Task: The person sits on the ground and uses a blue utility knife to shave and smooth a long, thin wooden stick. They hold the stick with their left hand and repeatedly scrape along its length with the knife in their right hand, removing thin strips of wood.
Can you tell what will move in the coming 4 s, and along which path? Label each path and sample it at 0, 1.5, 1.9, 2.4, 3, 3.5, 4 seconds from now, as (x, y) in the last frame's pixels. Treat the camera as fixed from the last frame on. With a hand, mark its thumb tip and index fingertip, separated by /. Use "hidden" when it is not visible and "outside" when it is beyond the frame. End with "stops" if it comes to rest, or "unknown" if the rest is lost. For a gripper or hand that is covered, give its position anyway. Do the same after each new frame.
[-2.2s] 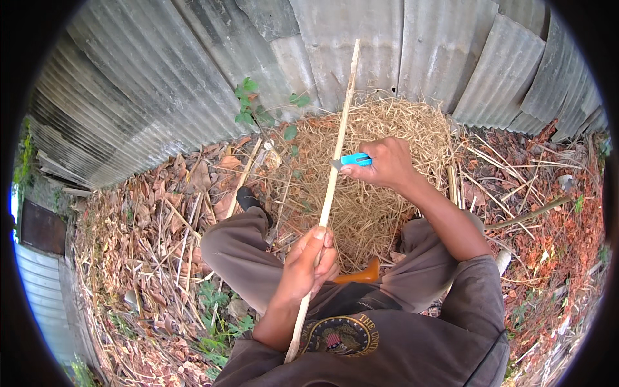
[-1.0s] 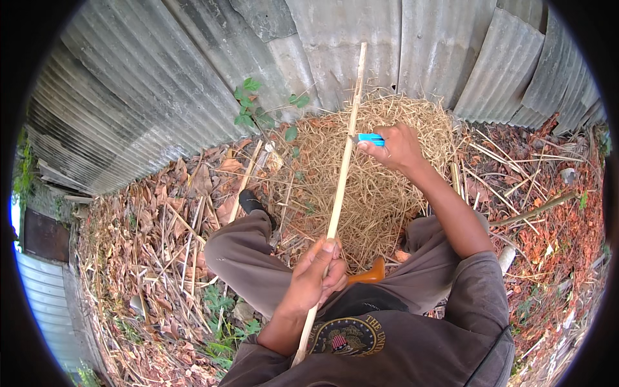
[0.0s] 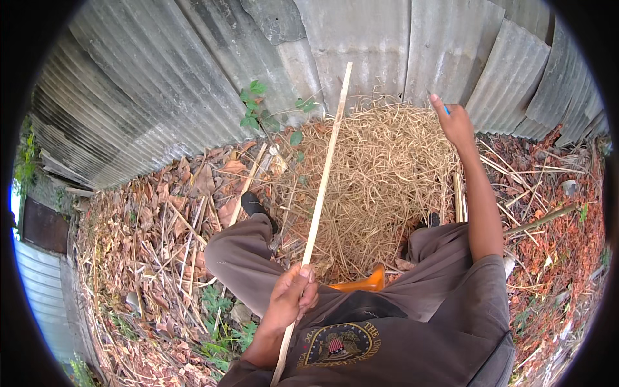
long thin wooden stick: (315, 221) (346, 188) (353, 198) (359, 208) (346, 218) (339, 203) (357, 211)
blue utility knife: (446, 109) (378, 164) (390, 131) (396, 118) (433, 115) (365, 179) (392, 121)
left hand: (303, 264)/(311, 277) (329, 241)/(347, 228) (337, 253)/(357, 253) (343, 266)/(360, 265) (331, 258)/(348, 252) (333, 245)/(344, 229) (347, 259)/(360, 245)
right hand: (432, 94)/(446, 122) (367, 175)/(393, 168) (372, 142)/(396, 147) (381, 128)/(405, 137) (412, 104)/(432, 132) (351, 198)/(378, 184) (373, 133)/(399, 145)

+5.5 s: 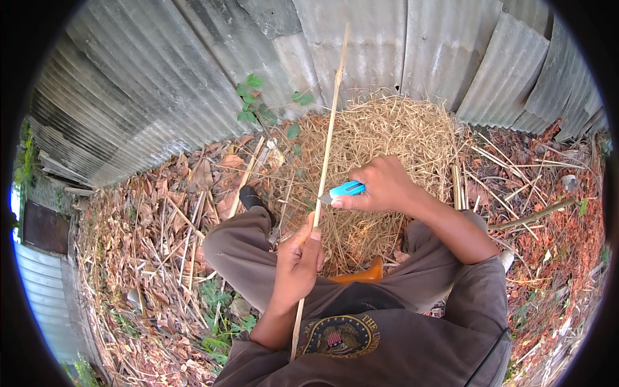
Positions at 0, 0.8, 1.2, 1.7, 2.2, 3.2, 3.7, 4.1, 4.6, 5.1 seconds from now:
long thin wooden stick: (320, 193) (323, 199) (321, 202) (320, 205) (324, 211) (352, 203) (342, 196) (346, 192) (345, 199) (323, 198)
blue utility knife: (347, 190) (342, 186) (343, 187) (340, 192) (347, 170) (405, 102) (372, 130) (372, 133) (376, 127) (357, 160)
left hand: (316, 231)/(320, 211) (323, 239)/(325, 224) (321, 243)/(317, 224) (320, 251)/(315, 228) (325, 252)/(322, 233) (327, 254)/(338, 245) (350, 166)/(358, 170) (329, 152)/(341, 157) (337, 184)/(352, 193) (321, 184)/(334, 193)
right hand: (337, 210)/(367, 192) (333, 198)/(366, 186) (332, 205)/(365, 191) (332, 200)/(364, 190) (335, 181)/(369, 178) (392, 100)/(398, 121) (350, 138)/(364, 150) (353, 140)/(367, 154) (356, 133)/(366, 148) (346, 163)/(374, 165)

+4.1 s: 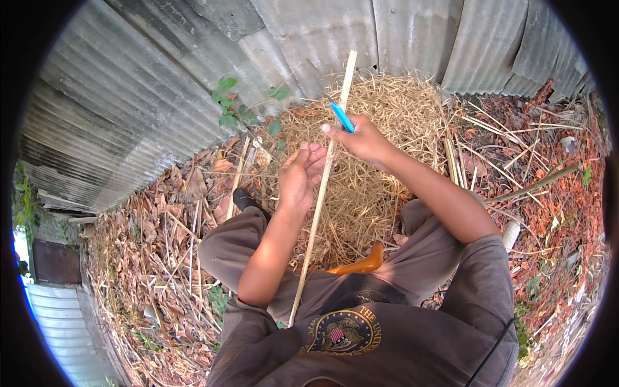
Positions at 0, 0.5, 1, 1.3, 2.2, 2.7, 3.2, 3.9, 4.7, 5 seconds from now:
long thin wooden stick: (324, 184) (325, 191) (304, 193) (309, 199) (314, 207) (286, 231) (315, 213) (296, 214) (301, 213) (304, 217)
blue utility knife: (342, 118) (346, 111) (333, 148) (335, 145) (340, 154) (448, 80) (336, 141) (326, 176) (329, 169) (333, 153)
left hand: (302, 145)/(316, 147) (314, 177)/(334, 183) (299, 179)/(314, 186) (306, 190)/(318, 200) (310, 202)/(321, 216) (279, 249)/(287, 263) (304, 226)/(314, 240) (291, 227)/(305, 239) (294, 228)/(308, 241) (303, 234)/(312, 246)
right hand: (322, 129)/(340, 140) (325, 120)/(340, 134) (321, 153)/(353, 150) (323, 150)/(356, 140) (331, 175)/(356, 146) (434, 66)/(446, 88) (324, 151)/(317, 127) (315, 199)/(337, 170) (314, 184)/(348, 170) (319, 176)/(351, 157)

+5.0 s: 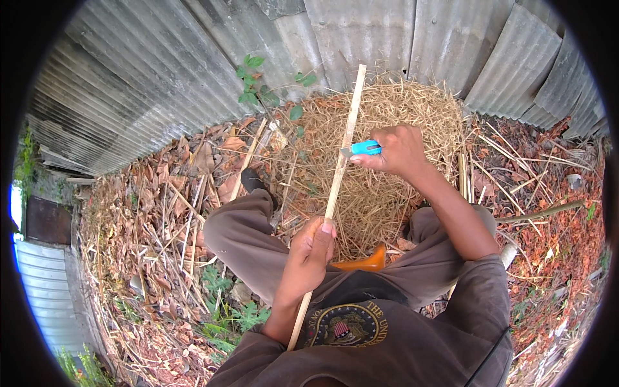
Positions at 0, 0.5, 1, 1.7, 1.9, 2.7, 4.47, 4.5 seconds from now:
long thin wooden stick: (331, 206) (332, 206) (331, 204) (356, 216) (337, 210) (326, 207) stops
blue utility knife: (365, 148) (403, 99) (363, 162) (413, 86) (401, 104) (364, 147) (366, 142) (365, 143)
left hand: (327, 223)/(333, 237) (323, 228)/(332, 244) (321, 227)/(330, 242) (339, 251)/(346, 264) (326, 244)/(335, 257) (322, 243)/(315, 224) (328, 249)/(326, 232) (328, 250)/(327, 233)
right hand: (349, 168)/(380, 155) (389, 106)/(409, 111) (348, 180)/(380, 161) (393, 83)/(416, 107) (386, 102)/(410, 120) (349, 164)/(384, 154) (348, 161)/(379, 147) (349, 160)/(379, 148)

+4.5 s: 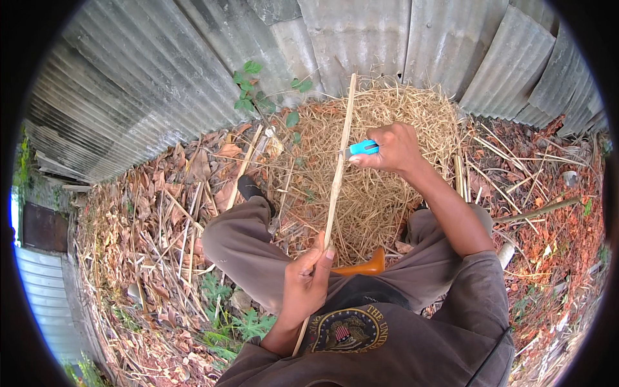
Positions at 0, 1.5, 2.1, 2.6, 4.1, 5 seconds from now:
long thin wooden stick: (331, 214) (341, 218) (349, 220) (336, 218) (334, 214) (329, 218)
blue utility knife: (364, 147) (431, 90) (392, 107) (370, 132) (365, 152) (360, 159)
left hand: (330, 255)/(328, 238) (334, 270)/(337, 252) (340, 269)/(343, 257) (333, 257)/(335, 237) (321, 240)/(342, 232) (314, 250)/(336, 245)
right hand: (348, 165)/(377, 152) (411, 82)/(427, 107) (368, 125)/(395, 132) (355, 144)/(384, 144) (353, 174)/(380, 151) (346, 178)/(376, 161)

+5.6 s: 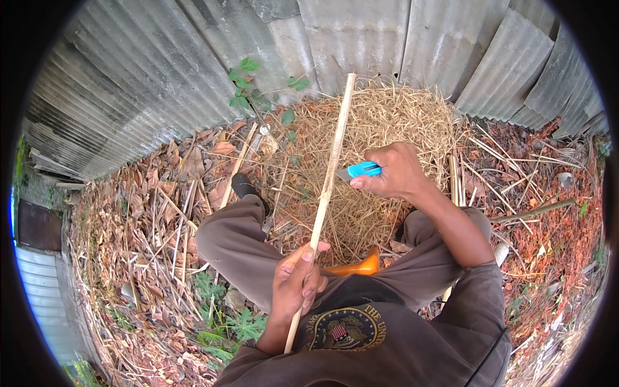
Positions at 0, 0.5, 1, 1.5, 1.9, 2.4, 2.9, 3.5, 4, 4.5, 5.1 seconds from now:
long thin wooden stick: (321, 212) (322, 216) (296, 221) (322, 216) (321, 224) (328, 219) (403, 238) (322, 213) (304, 220) (328, 218) (300, 214)
blue utility knife: (364, 169) (350, 177) (448, 94) (353, 162) (445, 85) (364, 154) (430, 92) (356, 163) (436, 92) (359, 160) (358, 154)
left hand: (306, 252)/(325, 245) (308, 250)/(328, 243) (289, 268)/(307, 261) (311, 246)/(329, 240) (294, 253)/(313, 246) (311, 254)/(333, 250) (331, 292)/(352, 287) (314, 249)/(329, 236) (295, 261)/(310, 247) (320, 252)/(332, 237) (295, 253)/(308, 237)
right hand: (350, 183)/(376, 172) (339, 195)/(368, 175) (429, 79)/(439, 108) (340, 181)/(368, 163) (419, 65)/(428, 96) (351, 159)/(375, 155) (416, 80)/(431, 110) (343, 185)/(376, 165) (418, 75)/(430, 109) (346, 178)/(376, 160) (341, 158)/(368, 163)

